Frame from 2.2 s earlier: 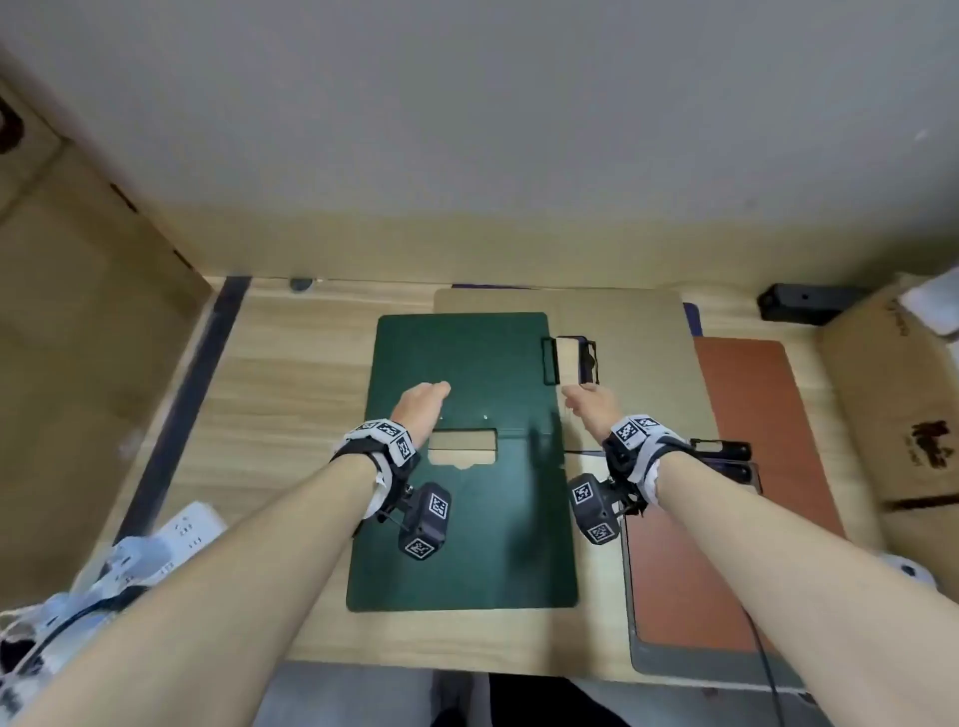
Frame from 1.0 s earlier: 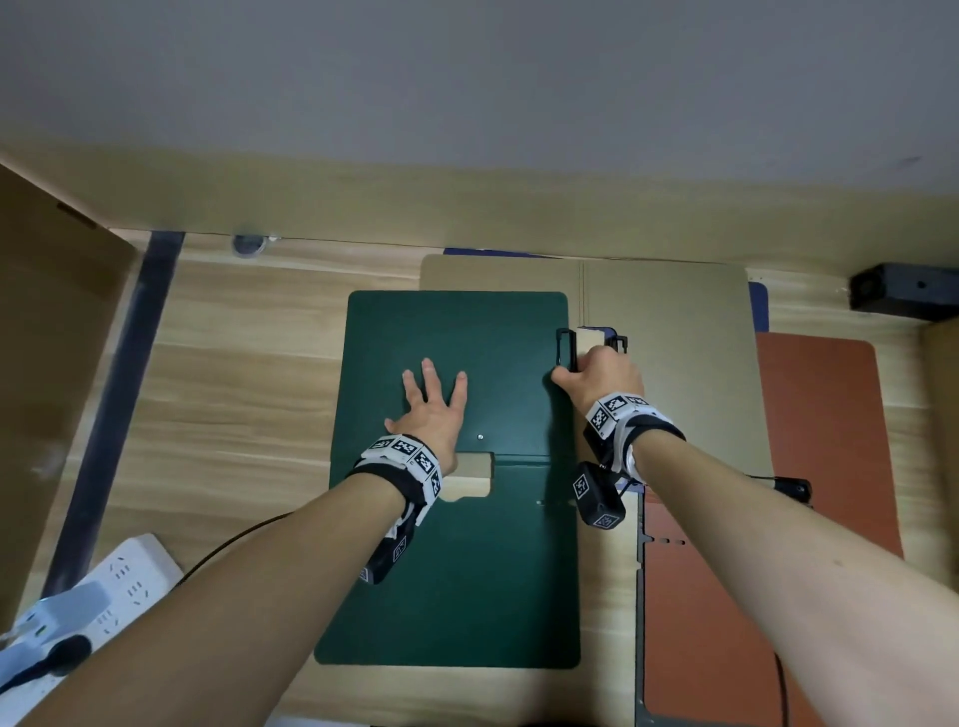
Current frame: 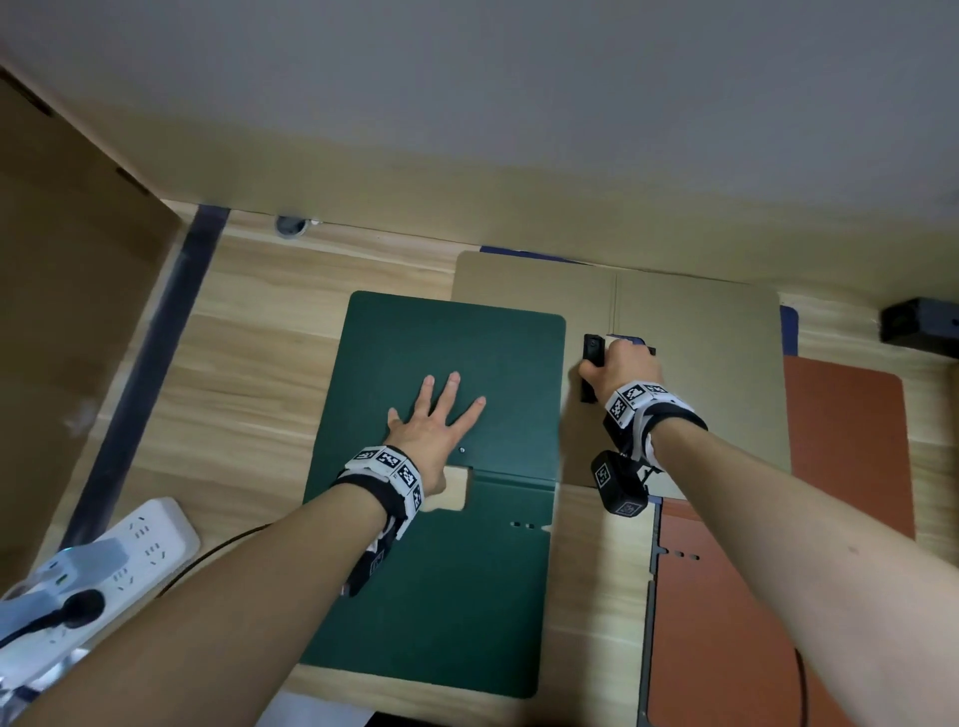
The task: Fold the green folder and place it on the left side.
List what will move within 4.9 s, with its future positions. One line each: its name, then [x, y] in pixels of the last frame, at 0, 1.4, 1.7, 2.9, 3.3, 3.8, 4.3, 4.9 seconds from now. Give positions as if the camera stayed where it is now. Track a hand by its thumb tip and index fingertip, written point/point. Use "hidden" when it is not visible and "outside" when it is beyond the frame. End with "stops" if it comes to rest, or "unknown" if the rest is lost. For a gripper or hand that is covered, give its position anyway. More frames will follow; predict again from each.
green folder: [441, 480] [377, 482] [383, 402] [485, 465] [482, 461] [488, 455] [484, 455] [591, 553]
left hand: [414, 467]/[481, 400] [298, 397]/[285, 375] [302, 296]/[288, 272] [462, 595]/[494, 586] [382, 499]/[404, 483] [320, 471]/[313, 460] [329, 450]/[290, 444] [525, 477]/[518, 497]
right hand: [591, 365]/[608, 375] [559, 458]/[569, 448] [696, 258]/[654, 284] [639, 570]/[657, 563] [608, 540]/[621, 508] [512, 541]/[554, 475] [515, 541]/[550, 468] [647, 535]/[648, 503]

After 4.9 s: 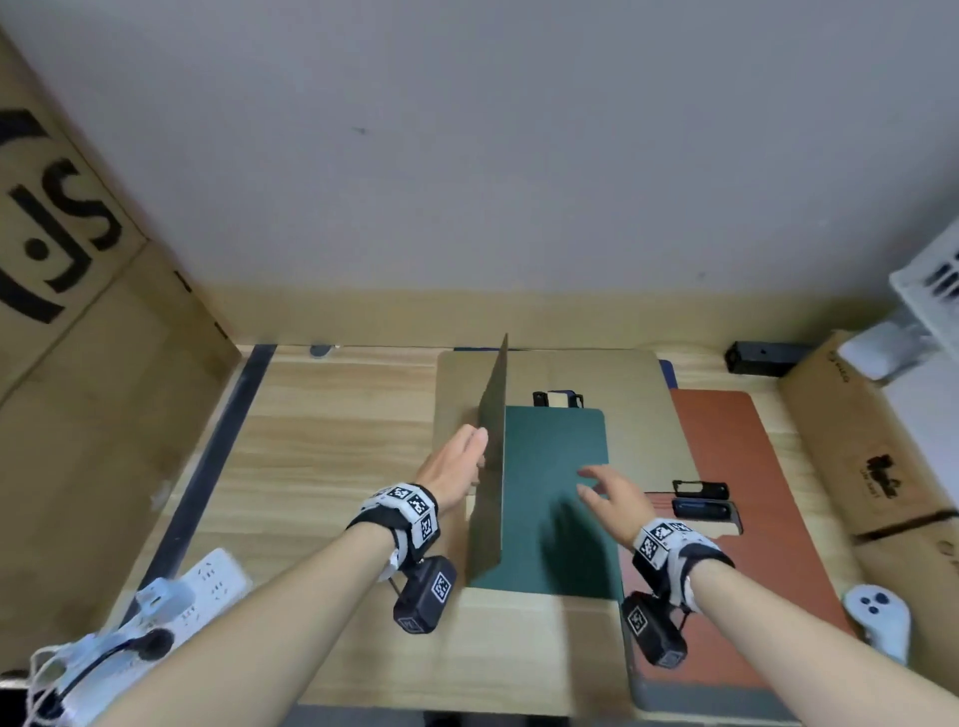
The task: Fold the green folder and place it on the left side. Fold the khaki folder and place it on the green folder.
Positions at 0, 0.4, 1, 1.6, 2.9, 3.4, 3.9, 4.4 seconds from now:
green folder: [536, 487] [542, 493] [519, 497] [366, 470] [345, 466] stops
khaki folder: [577, 390] [577, 390] [577, 390] [577, 390] [577, 390] [549, 423] [550, 419] [558, 411]
left hand: [483, 429]/[484, 456] [491, 516]/[487, 514] [455, 547]/[446, 534] [289, 514]/[285, 498] [445, 457]/[426, 449] [457, 452]/[426, 456] [454, 455]/[421, 451] [525, 447]/[516, 411]
right hand: [577, 487]/[578, 475] [592, 504]/[599, 493] [564, 522]/[567, 508] [414, 490]/[418, 462] [588, 450]/[592, 439] [569, 427]/[583, 424] [576, 441]/[577, 424] [625, 457]/[623, 441]

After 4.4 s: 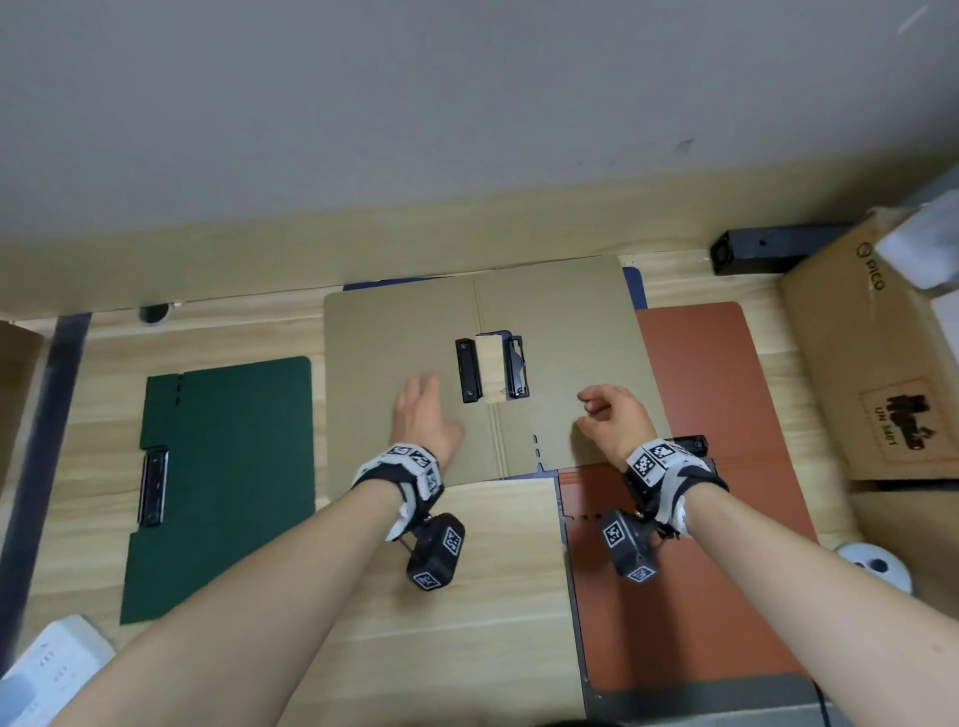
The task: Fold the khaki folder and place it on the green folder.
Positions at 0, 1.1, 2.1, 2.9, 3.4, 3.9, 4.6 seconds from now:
left hand: [449, 428]/[436, 377] [553, 470]/[608, 410] [555, 482]/[598, 415] [493, 468]/[512, 413] [479, 468]/[476, 416] [523, 359]/[495, 359] [504, 359]/[497, 366]
right hand: [581, 423]/[578, 399] [654, 459]/[666, 435] [658, 465]/[674, 459] [589, 382]/[586, 391] [522, 359]/[522, 364] [644, 362]/[659, 355] [637, 364]/[660, 370]

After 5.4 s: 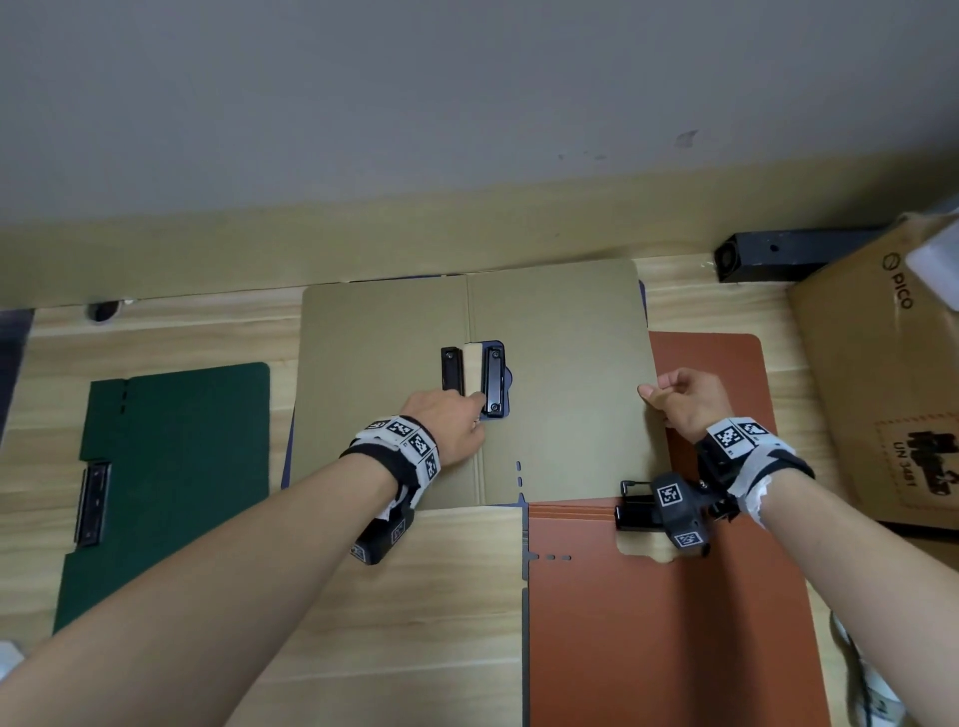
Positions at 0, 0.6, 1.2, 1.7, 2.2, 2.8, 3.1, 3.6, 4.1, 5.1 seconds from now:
khaki folder: [474, 382] [458, 387] [448, 408] [450, 400] [425, 406] [426, 487] [451, 537] [437, 600] [390, 645] [321, 558]
left hand: [476, 414]/[466, 412] [493, 437]/[460, 416] [548, 511]/[568, 450] [518, 508]/[577, 436] [496, 504]/[542, 434] [443, 640]/[476, 566] [342, 663]/[341, 608] [362, 600]/[339, 530] [263, 506]/[253, 506] [166, 607]/[169, 634]
right hand: [639, 386]/[654, 389] [631, 386]/[638, 383] [637, 497]/[648, 484] [645, 510]/[654, 499] [645, 507]/[653, 480] [597, 523]/[606, 521] [641, 594]/[643, 569] [687, 593]/[673, 597] [619, 491]/[603, 505] [527, 537]/[539, 528]

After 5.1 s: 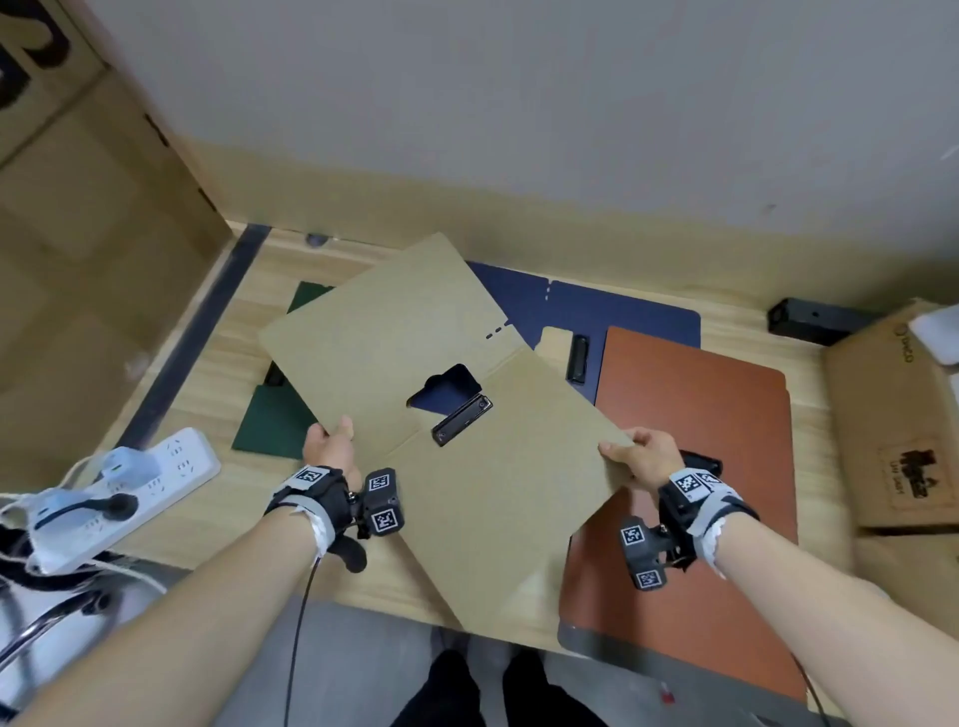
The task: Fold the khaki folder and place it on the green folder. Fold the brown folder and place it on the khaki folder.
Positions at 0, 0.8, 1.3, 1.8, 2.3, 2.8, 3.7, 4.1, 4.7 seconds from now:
khaki folder: [454, 420] [487, 437] [507, 430] [570, 452] [604, 457] [575, 444] [347, 359] [339, 364] [335, 361]
left hand: [343, 420]/[340, 439] [415, 490]/[398, 492] [418, 475]/[409, 468] [505, 536]/[504, 486] [543, 552]/[548, 494] [493, 499]/[481, 478] [270, 403]/[266, 393] [257, 413]/[248, 400] [381, 385]/[384, 354]
right hand: [602, 448]/[611, 447] [613, 504]/[620, 484] [637, 485]/[640, 477] [655, 509]/[649, 504] [667, 506]/[661, 501] [648, 516]/[637, 507] [400, 414]/[402, 412] [388, 409]/[396, 408] [535, 441]/[528, 450]

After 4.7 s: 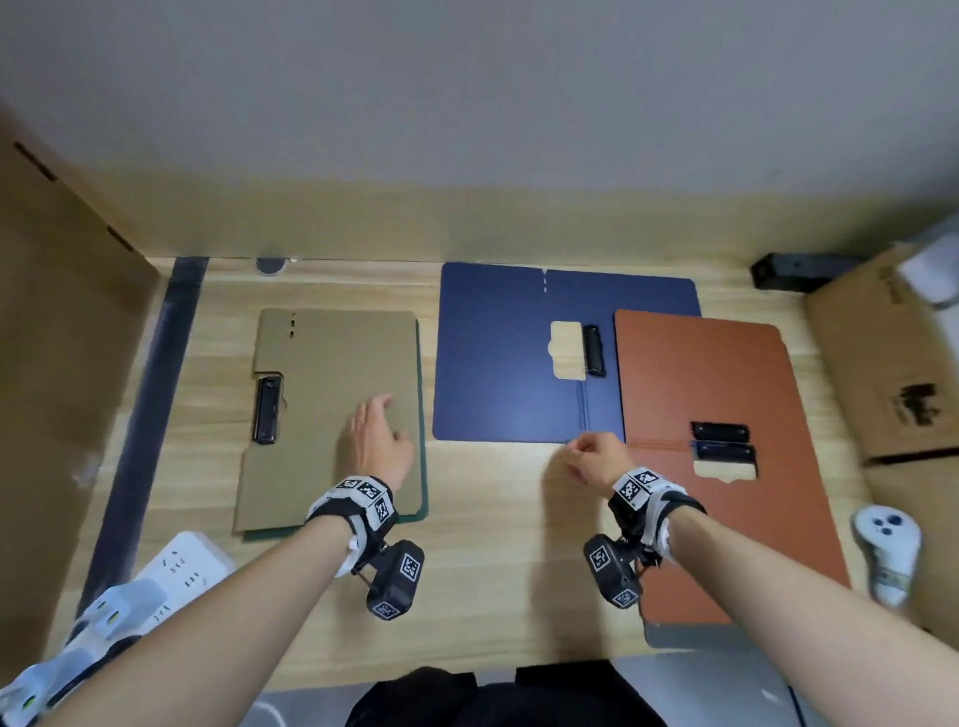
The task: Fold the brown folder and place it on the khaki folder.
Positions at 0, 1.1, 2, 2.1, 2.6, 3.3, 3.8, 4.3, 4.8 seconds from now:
brown folder: [719, 450] [692, 448] [693, 433] [685, 427] [642, 429] [571, 417] [560, 428] [557, 410] [640, 414]
left hand: [397, 433]/[389, 397] [575, 438]/[565, 412] [629, 467]/[614, 456] [621, 466]/[606, 462] [544, 447]/[528, 450] [456, 424]/[432, 416] [448, 446]/[408, 439] [481, 421]/[462, 411] [656, 376]/[652, 401]
right hand: [571, 452]/[568, 463] [711, 420]/[714, 412] [721, 396]/[727, 404] [723, 389]/[733, 401] [683, 397]/[691, 414] [693, 410]/[692, 401] [714, 426]/[725, 420] [698, 409]/[698, 400] [711, 400]/[708, 410]

